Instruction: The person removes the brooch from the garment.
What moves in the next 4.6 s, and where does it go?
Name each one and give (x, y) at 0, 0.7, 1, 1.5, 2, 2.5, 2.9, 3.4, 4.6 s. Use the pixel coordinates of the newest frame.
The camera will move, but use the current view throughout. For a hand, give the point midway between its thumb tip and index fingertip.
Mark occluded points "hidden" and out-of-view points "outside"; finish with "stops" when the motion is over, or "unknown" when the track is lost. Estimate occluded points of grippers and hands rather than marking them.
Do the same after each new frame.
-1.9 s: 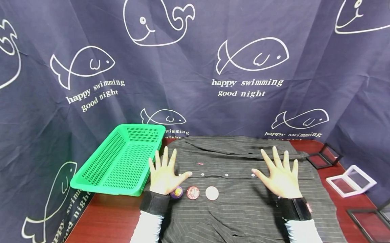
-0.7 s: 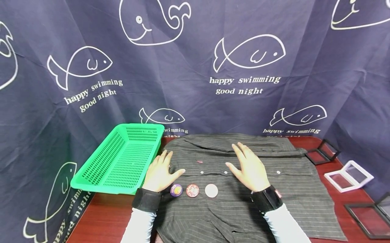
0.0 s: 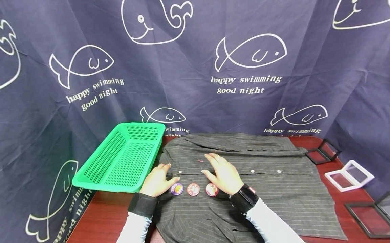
left hand: (178, 173) (180, 184) (178, 188) (180, 190) (179, 190) (177, 189) (178, 189) (180, 189) (179, 192)
right hand: (208, 163) (192, 177) (188, 182) (187, 189) stops

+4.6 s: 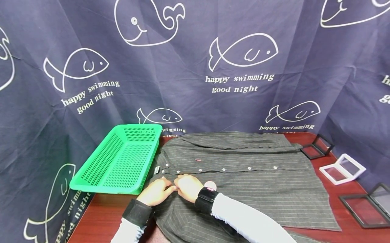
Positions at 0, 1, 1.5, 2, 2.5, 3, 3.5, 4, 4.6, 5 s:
left hand: (177, 191) (180, 195) (180, 197) stops
right hand: (182, 189) (184, 197) (186, 199) (185, 200) (182, 201) stops

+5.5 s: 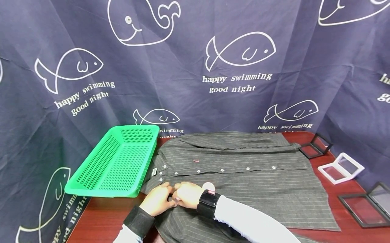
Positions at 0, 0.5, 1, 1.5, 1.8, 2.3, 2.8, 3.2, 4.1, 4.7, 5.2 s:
round purple and yellow pin badge: (175, 202) (175, 201) (174, 201) (174, 200) (174, 201) (172, 199) (172, 196) stops
left hand: (178, 202) (178, 202) (178, 201) (177, 201) (177, 201) (177, 199) (173, 199) (172, 196) (173, 194) (177, 194) (177, 195)
right hand: (180, 202) (181, 201) (184, 203) (181, 203) (181, 203) (181, 201) (180, 198) (180, 196) (182, 193) stops

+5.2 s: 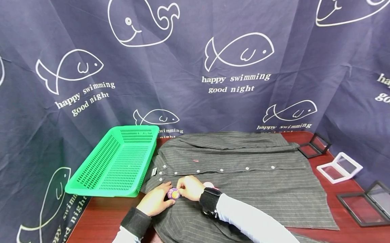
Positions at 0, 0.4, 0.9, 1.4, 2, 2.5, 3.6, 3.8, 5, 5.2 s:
round purple and yellow pin badge: (174, 194) (174, 195) (175, 195) (175, 196) (178, 192) (189, 184) (220, 166) (222, 164) stops
right hand: (183, 193) (182, 193) (183, 193) (184, 194) (186, 190) (197, 183) (228, 166) (230, 163) stops

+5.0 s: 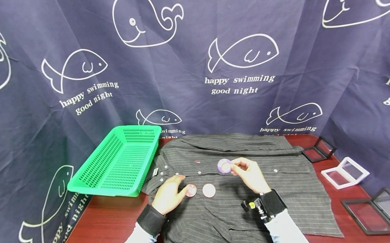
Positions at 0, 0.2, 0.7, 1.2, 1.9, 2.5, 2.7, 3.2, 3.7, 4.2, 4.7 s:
round purple and yellow pin badge: (225, 166) (224, 166) (222, 166) (220, 166) (215, 171) (214, 172) (213, 171) (212, 171) (213, 170) (215, 172) (216, 173)
left hand: (190, 183) (197, 179) (209, 171) (213, 168) (213, 173) (211, 172) (209, 173) (210, 171) (210, 171) (213, 171) (214, 172)
right hand: (234, 167) (234, 166) (232, 167) (230, 168) (224, 174) (223, 176) (222, 177) (223, 175) (226, 164) (221, 171) (221, 175)

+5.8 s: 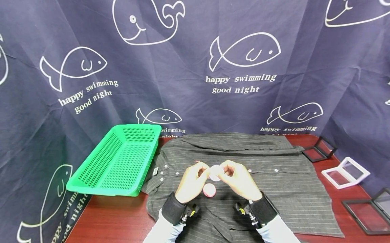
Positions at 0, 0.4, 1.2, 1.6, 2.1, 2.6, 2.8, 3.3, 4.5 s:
right hand: (222, 175) (221, 174) (221, 174) (221, 174) (221, 174) (222, 172) (224, 169) (228, 169) (225, 177)

